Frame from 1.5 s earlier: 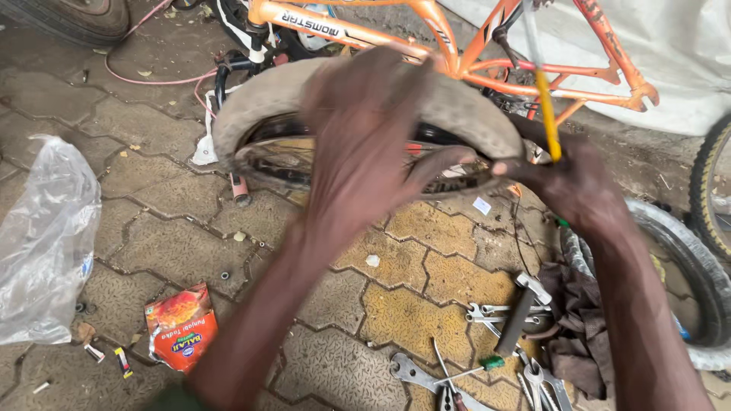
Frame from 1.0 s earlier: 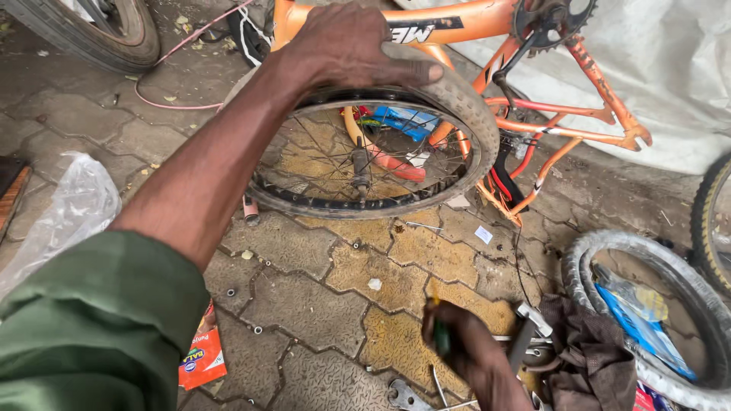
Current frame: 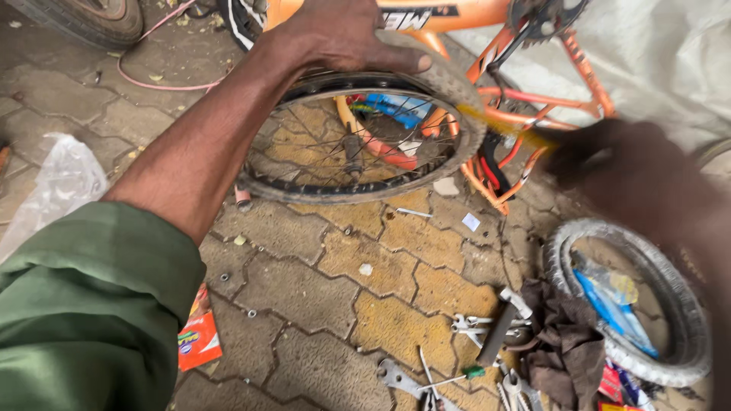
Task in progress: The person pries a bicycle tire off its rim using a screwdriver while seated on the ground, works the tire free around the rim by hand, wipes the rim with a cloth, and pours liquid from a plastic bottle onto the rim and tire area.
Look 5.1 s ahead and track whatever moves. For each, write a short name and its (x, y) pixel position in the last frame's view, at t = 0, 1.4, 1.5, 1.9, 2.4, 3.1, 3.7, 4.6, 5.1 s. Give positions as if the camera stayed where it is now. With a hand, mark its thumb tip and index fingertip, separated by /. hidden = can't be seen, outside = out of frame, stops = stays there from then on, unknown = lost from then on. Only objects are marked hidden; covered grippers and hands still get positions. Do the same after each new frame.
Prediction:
worn dusty bicycle tire: (360, 116) (321, 95) (317, 94) (319, 95) (346, 126) (345, 267) (370, 165) (343, 109) (342, 123)
black spoked wheel rim: (354, 139) (322, 119) (320, 118) (324, 120) (345, 150) (348, 267) (352, 189) (339, 132) (337, 147)
yellow screwdriver with green handle: (520, 131) (451, 117) (440, 112) (425, 99) (532, 141) (506, 370) (499, 260) (504, 296) (460, 317)
left hand: (428, 70)/(378, 42) (357, 58)/(325, 8) (349, 52)/(314, 17) (364, 55)/(328, 22) (397, 133)/(361, 89) (375, 336)/(362, 306) (401, 198)/(384, 139) (397, 81)/(364, 25) (391, 107)/(360, 57)
right hand: (553, 175)/(544, 155) (459, 154)/(464, 125) (455, 139)/(448, 119) (438, 154)/(421, 113) (592, 185)/(557, 143) outside/(553, 382) (499, 301)/(498, 247) (521, 323)/(522, 301) (437, 323)/(431, 320)

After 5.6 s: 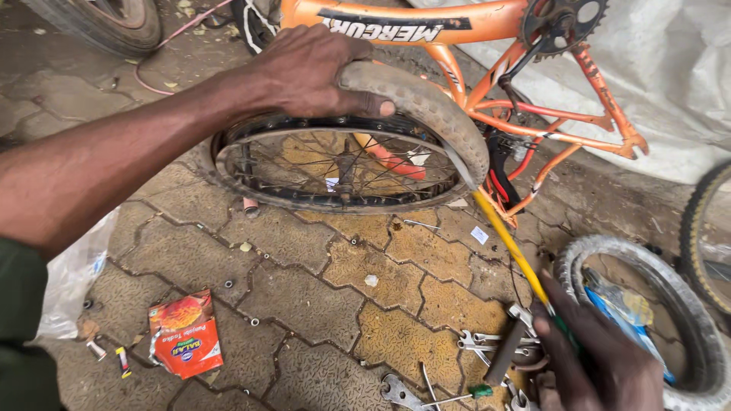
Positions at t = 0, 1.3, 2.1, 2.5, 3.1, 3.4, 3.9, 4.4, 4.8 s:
worn dusty bicycle tire: (346, 135) (323, 111) (370, 221) (341, 275) (344, 170) (315, 134) (322, 138) (340, 136) (333, 133)
black spoked wheel rim: (343, 160) (321, 130) (368, 247) (348, 276) (342, 197) (316, 162) (324, 163) (337, 161) (334, 155)
yellow screwdriver with green handle: (516, 253) (441, 125) (563, 297) (511, 394) (447, 303) (478, 273) (492, 227) (510, 184) (456, 183)
left hand: (389, 119)/(369, 74) (356, 70)/(334, 32) (416, 259)/(395, 205) (391, 363)/(378, 308) (358, 207)/(362, 144) (300, 126)/(318, 76) (321, 121)/(328, 70) (405, 131)/(374, 74) (394, 110)/(377, 68)
right hand: (545, 322)/(556, 277) (465, 197)/(471, 152) (682, 379)/(604, 313) outside/(546, 400) (447, 333)/(454, 308) (483, 326)/(496, 285) (526, 282)/(525, 261) (555, 231)/(545, 210) (458, 246)/(469, 208)

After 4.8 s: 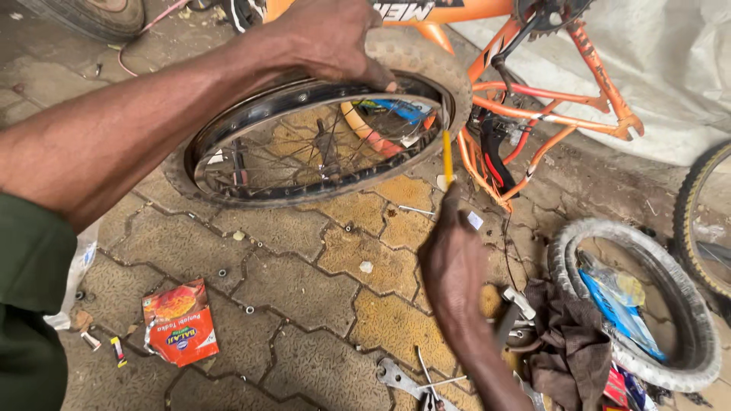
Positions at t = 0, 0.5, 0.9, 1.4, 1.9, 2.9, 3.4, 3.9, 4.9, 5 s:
worn dusty bicycle tire: (322, 116) (308, 115) (342, 151) (322, 260) (349, 199) (292, 100) outside hidden hidden hidden
black spoked wheel rim: (323, 139) (311, 138) (329, 175) (330, 260) (328, 223) (342, 280) (345, 259) (350, 258) (370, 223) (364, 221)
yellow screwdriver with green handle: (448, 166) (444, 176) (506, 221) (470, 346) (452, 366) (435, 332) stops
left hand: (384, 91)/(366, 47) (368, 89)/(344, 52) (402, 172)/(383, 113) (373, 324)/(382, 295) (363, 241)/(356, 183) (308, 71)/(299, 7) outside (213, 126)/(211, 108) (363, 220)/(364, 218) (358, 216)/(360, 216)
right hand: (451, 230)/(462, 191) (431, 183)/(430, 172) (534, 293)/(521, 241) (504, 374)/(488, 355) (471, 386)/(470, 361) (338, 347)/(326, 325) (331, 326)/(325, 306) (373, 357)/(372, 338) (535, 318)/(558, 309) (569, 340)/(595, 342)

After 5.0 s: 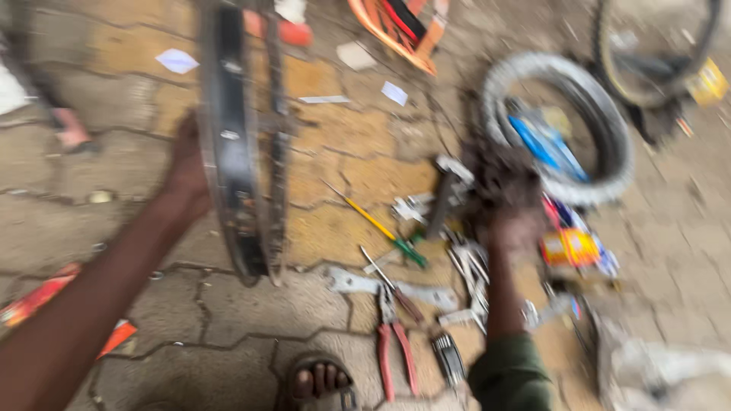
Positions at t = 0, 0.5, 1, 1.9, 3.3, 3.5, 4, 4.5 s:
black spoked wheel rim: (246, 126) (230, 116) (237, 126) (243, 107) (237, 109) (232, 100) (218, 105) (189, 70)
dark brown cloth rag: (503, 183) (426, 183) (271, 164) (373, 138) (342, 13) (357, 47) (374, 118) (337, 160)
dark brown cloth piece: hidden (458, 162) (431, 186) stops
left hand: (235, 121)/(238, 120) (225, 115)/(244, 122) (228, 121)/(251, 131) (197, 95)/(246, 108) (201, 46)/outside (207, 38)/(198, 3) (186, 104)/(157, 19) (118, 15)/outside
right hand: (504, 187)/(528, 181) (441, 168)/(455, 158) (288, 146)/(287, 138) (403, 106)/(400, 91) outside (388, 19)/outside (381, 89)/(389, 72) (356, 128)/(366, 119)

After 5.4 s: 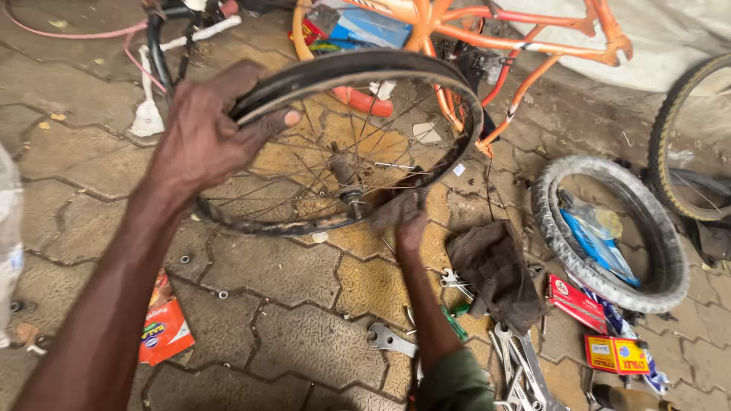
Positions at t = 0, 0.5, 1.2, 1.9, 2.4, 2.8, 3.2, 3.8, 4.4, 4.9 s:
black spoked wheel rim: (339, 148) (344, 130) (323, 115) (346, 138) (348, 141) (283, 178) (290, 186) (276, 224) (335, 157) (347, 165)
dark brown cloth rag: (400, 203) (462, 153) (422, 149) (244, 243) (536, 227) (360, 254) (399, 109) (322, 311) (361, 196) (306, 322)
left hand: (284, 121)/(269, 108) (316, 95)/(301, 58) (301, 63)/(276, 54) (348, 78)/(317, 58) (281, 46)/(279, 34) (298, 73)/(283, 76) (297, 110)/(309, 75) (301, 130)/(306, 82) (323, 154)/(302, 79) (342, 148)/(350, 99)
right hand: (400, 196)/(426, 183) (452, 163)/(482, 144) (412, 154)/(426, 127) (244, 228)/(237, 224) (554, 247)/(541, 229) (391, 242)/(390, 230) (385, 158)/(393, 122) (308, 298)/(309, 277) (350, 214)/(357, 202) (311, 279)/(292, 263)

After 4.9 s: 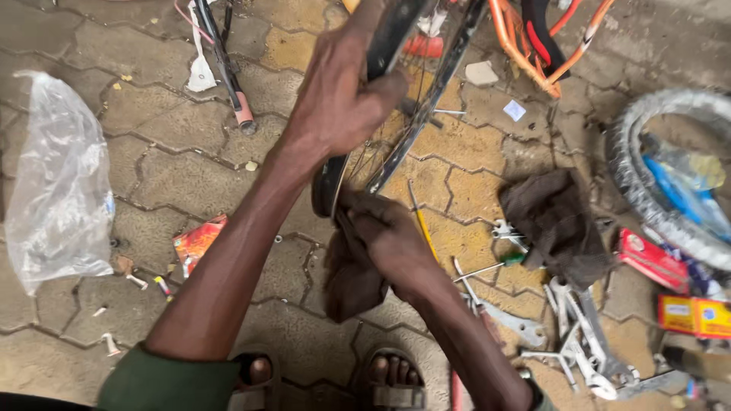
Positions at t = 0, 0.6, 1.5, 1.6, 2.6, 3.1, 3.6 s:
black spoked wheel rim: (394, 97) (392, 98) (380, 89) (373, 85) (363, 97) (373, 94) (372, 102)
dark brown cloth rag: (356, 263) (458, 42) (416, 93) (410, 90) (411, 102) (419, 101) (545, 162)
left hand: (389, 78)/(397, 19) (368, 57)/(386, 21) (343, 24)/outside (328, 23)/outside (316, 32)/(343, 27) (338, 33)/(358, 16) (364, 20)/(331, 0)
right hand: (359, 222)/(341, 207) (455, 11)/outside (416, 126)/(427, 115) (414, 122)/(424, 104) (413, 121)/(409, 108) (431, 97)/(421, 88) (569, 158)/(581, 146)

